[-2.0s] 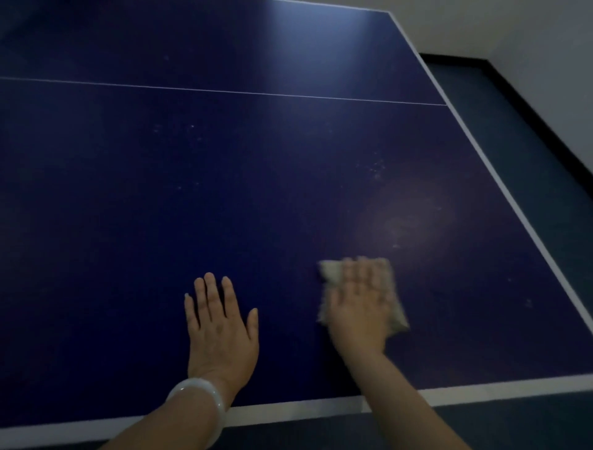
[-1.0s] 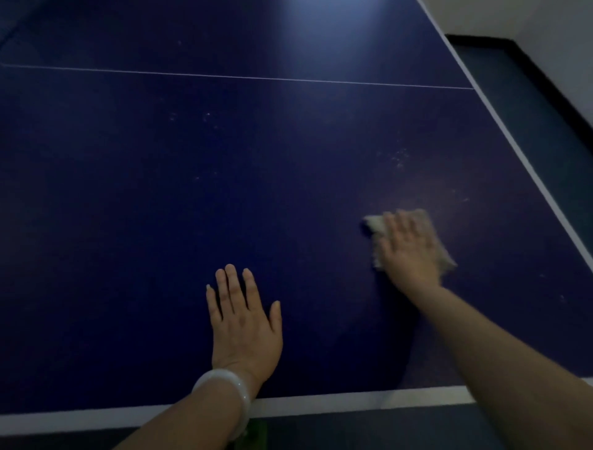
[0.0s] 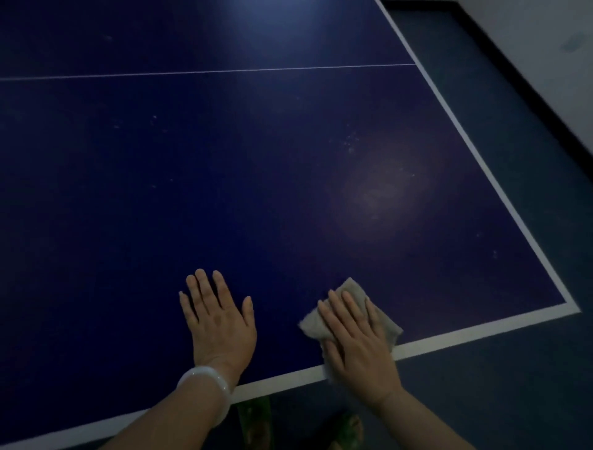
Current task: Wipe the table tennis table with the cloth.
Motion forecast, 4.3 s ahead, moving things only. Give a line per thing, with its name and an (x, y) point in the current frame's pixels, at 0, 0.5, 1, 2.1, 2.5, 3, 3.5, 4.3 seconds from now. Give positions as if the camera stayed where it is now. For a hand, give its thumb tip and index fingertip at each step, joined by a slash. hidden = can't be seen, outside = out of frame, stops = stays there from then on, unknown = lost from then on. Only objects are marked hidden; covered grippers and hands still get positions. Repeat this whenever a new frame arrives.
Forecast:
grey cleaning cloth: (350, 327) (402, 316) (520, 289) (511, 230) (466, 212) (403, 199) (375, 193) (451, 226)
left hand: (243, 296)/(211, 274) (345, 270)/(329, 241) (372, 253)/(339, 235) (371, 254)/(339, 236) (370, 254)/(338, 236) (374, 254)/(337, 238) (372, 253)/(336, 239) (369, 253)/(337, 237)
right hand: (327, 339)/(325, 302) (381, 328)/(375, 295) (500, 278)/(509, 256) (488, 224)/(497, 202) (448, 213)/(444, 192) (390, 207)/(380, 187) (358, 198)/(351, 178) (434, 229)/(433, 205)

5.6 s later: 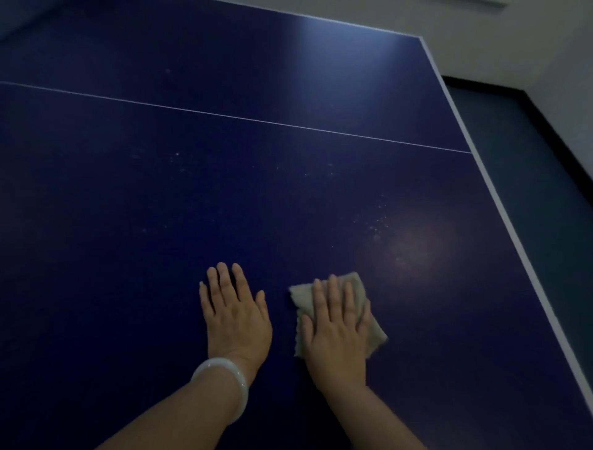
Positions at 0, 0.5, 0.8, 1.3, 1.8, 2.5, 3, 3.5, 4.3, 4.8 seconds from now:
grey cleaning cloth: (336, 315) (324, 291) (406, 307) (405, 297) (454, 251) (417, 195) (421, 176) (289, 180) (405, 207) (407, 233)
left hand: (259, 291)/(231, 267) (263, 295)/(234, 275) (262, 296)/(234, 276) (283, 292)/(268, 260) (312, 256)/(285, 233) (314, 257)/(286, 232) (311, 257)/(285, 236) (313, 256)/(285, 231) (312, 256)/(285, 234) (310, 260)/(284, 240)
right hand: (306, 317)/(319, 284) (302, 292)/(309, 261) (385, 297)/(402, 272) (382, 290)/(399, 264) (434, 244)/(442, 223) (403, 188)/(407, 173) (409, 170)/(413, 157) (268, 188)/(264, 167) (383, 207)/(386, 187) (389, 242)/(382, 217)

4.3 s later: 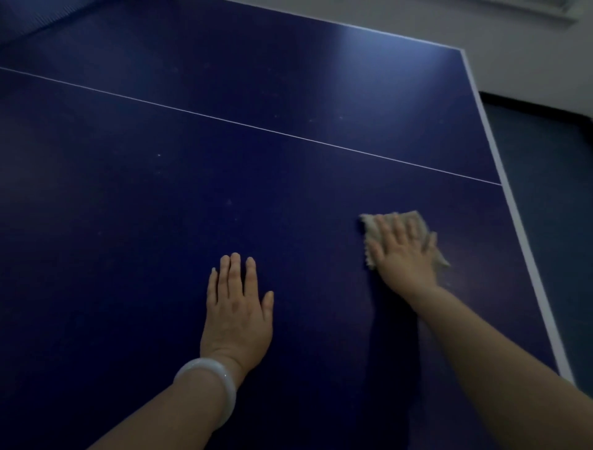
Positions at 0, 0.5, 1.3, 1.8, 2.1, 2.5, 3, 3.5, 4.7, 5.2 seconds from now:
grey cleaning cloth: (401, 241) (395, 275) (386, 304) (324, 298) (324, 299) (225, 315) (229, 266) (235, 229) (205, 223) (250, 193)
left hand: (268, 290)/(246, 257) (268, 293)/(246, 263) (267, 290)/(245, 256) (251, 298)/(247, 264) (96, 309)/(71, 282) (74, 306)/(50, 277) (76, 304)/(54, 281) (73, 307)/(56, 284) (5, 241)/outside (4, 241)/outside
right hand: (374, 238)/(383, 214) (372, 282)/(369, 250) (358, 292)/(380, 267) (295, 290)/(315, 260) (297, 292)/(317, 260) (191, 310)/(219, 277) (204, 267)/(223, 235) (205, 222)/(229, 201) (181, 221)/(199, 196) (226, 183)/(248, 168)

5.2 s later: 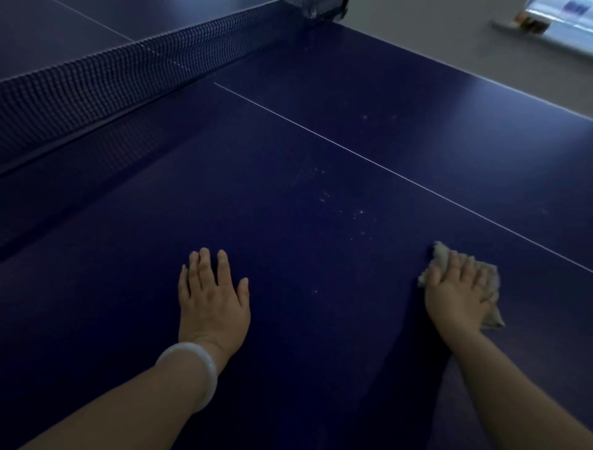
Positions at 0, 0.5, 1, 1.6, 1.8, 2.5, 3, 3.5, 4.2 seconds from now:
grey cleaning cloth: (462, 286) (438, 235) (341, 216) (387, 288) (368, 332) (331, 305) (323, 231) (364, 211) (262, 164)
left hand: (242, 277)/(217, 250) (241, 277)/(217, 249) (243, 277)/(218, 248) (238, 276)/(216, 250) (239, 280)/(219, 256) (216, 213)/(204, 187) (218, 212)/(208, 192) (215, 216)/(205, 205) (216, 212)/(206, 205)
right hand: (439, 267)/(457, 253) (416, 223)/(430, 210) (316, 219)/(321, 194) (363, 276)/(386, 255) (346, 313)/(379, 297) (305, 290)/(343, 273) (299, 225)/(320, 205) (349, 195)/(367, 188) (239, 166)/(250, 147)

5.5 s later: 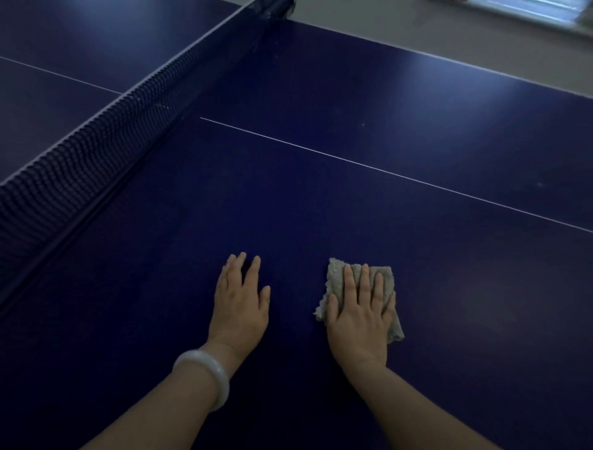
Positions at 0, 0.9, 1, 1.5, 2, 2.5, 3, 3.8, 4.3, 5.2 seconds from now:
grey cleaning cloth: (359, 300) (346, 271) (337, 268) (456, 378) outside outside outside outside outside outside
left hand: (267, 285)/(254, 255) (158, 379)/(136, 347) (158, 379)/(135, 346) (158, 379)/(133, 346) (170, 384)/(139, 347) outside outside outside outside outside
right hand: (335, 295)/(354, 265) (326, 269)/(339, 241) (309, 258)/(331, 238) (430, 358)/(458, 338) outside/(325, 427) outside outside outside outside outside

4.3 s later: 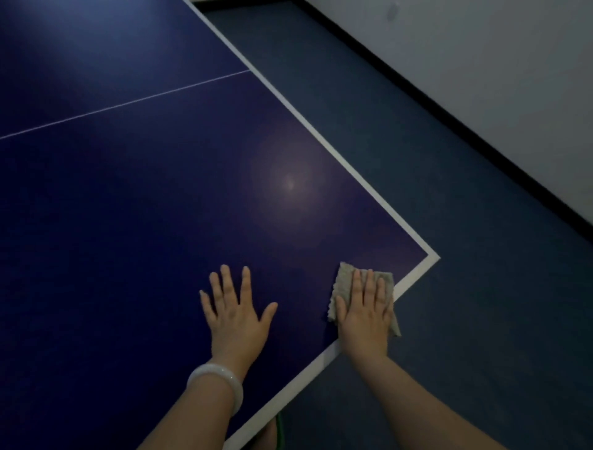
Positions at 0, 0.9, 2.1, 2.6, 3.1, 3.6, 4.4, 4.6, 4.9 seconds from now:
grey cleaning cloth: (363, 298) (427, 317) (529, 145) (453, 82) (365, 45) (269, 23) (232, 54) (231, 54) (213, 60)
left hand: (273, 299)/(239, 266) (283, 295)/(253, 274) (462, 157)/(439, 150) (406, 97)/(388, 98) (341, 79)/(324, 84) (262, 73)/(243, 80) (247, 92)/(235, 106) (237, 92)/(228, 106) (236, 88)/(229, 109)
right hand: (342, 296)/(364, 270) (429, 302)/(431, 313) (531, 144)/(531, 145) (455, 81)/(455, 82) (363, 41)/(366, 44) (267, 19)/(269, 23) (238, 56)/(219, 58) (244, 64)/(225, 60) (229, 75)/(208, 70)

